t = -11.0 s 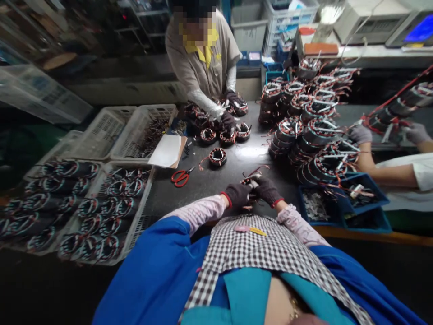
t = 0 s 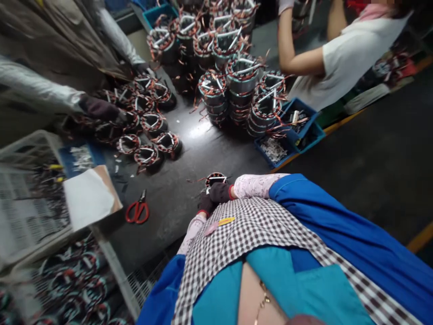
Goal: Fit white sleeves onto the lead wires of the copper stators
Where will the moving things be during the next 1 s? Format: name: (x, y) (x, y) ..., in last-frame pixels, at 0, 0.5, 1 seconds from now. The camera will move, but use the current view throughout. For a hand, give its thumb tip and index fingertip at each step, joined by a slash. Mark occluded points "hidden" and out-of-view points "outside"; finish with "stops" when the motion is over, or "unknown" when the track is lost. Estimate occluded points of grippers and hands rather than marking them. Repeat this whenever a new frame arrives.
left hand: (232, 187)/(227, 184) (225, 186)/(220, 176) (227, 185)/(228, 179)

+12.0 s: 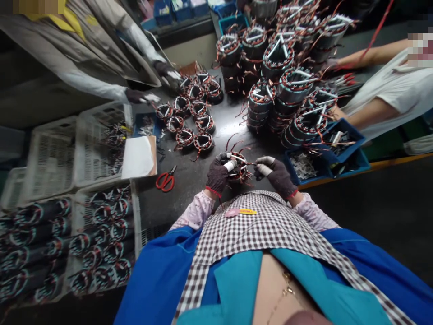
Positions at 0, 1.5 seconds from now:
right hand: (254, 167)/(256, 165) (256, 176)/(257, 175)

